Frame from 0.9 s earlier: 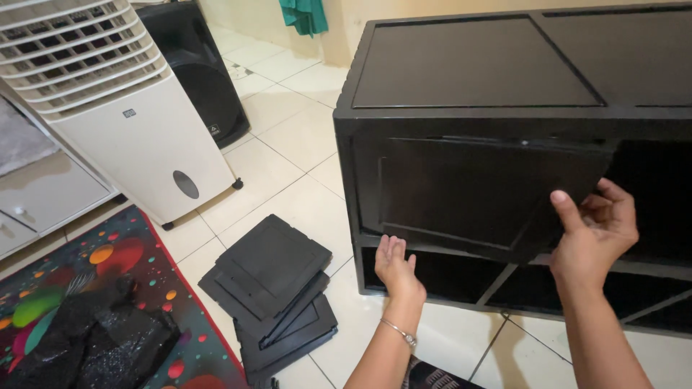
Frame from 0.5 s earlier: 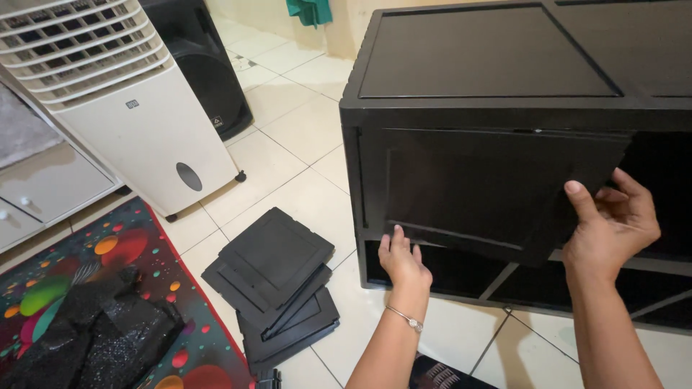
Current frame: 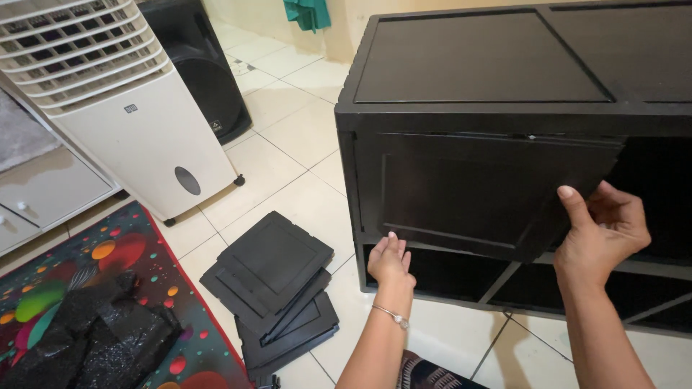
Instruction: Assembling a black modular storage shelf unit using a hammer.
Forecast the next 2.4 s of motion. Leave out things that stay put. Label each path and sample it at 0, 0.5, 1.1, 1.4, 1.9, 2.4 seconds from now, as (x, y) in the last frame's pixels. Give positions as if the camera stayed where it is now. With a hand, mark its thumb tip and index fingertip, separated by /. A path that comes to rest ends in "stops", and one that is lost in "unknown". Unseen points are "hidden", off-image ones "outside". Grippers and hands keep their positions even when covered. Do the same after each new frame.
left hand: (391, 235)/(388, 237) (353, 210)/(331, 211) (353, 160)/(340, 144) (380, 145)/(336, 138) (423, 125)/(334, 102) (471, 127)/(368, 105)
right hand: (563, 194)/(589, 196) (565, 197)/(587, 194) (566, 194)/(586, 194) (562, 196)/(595, 180) (550, 194)/(606, 161) (583, 185)/(605, 162)

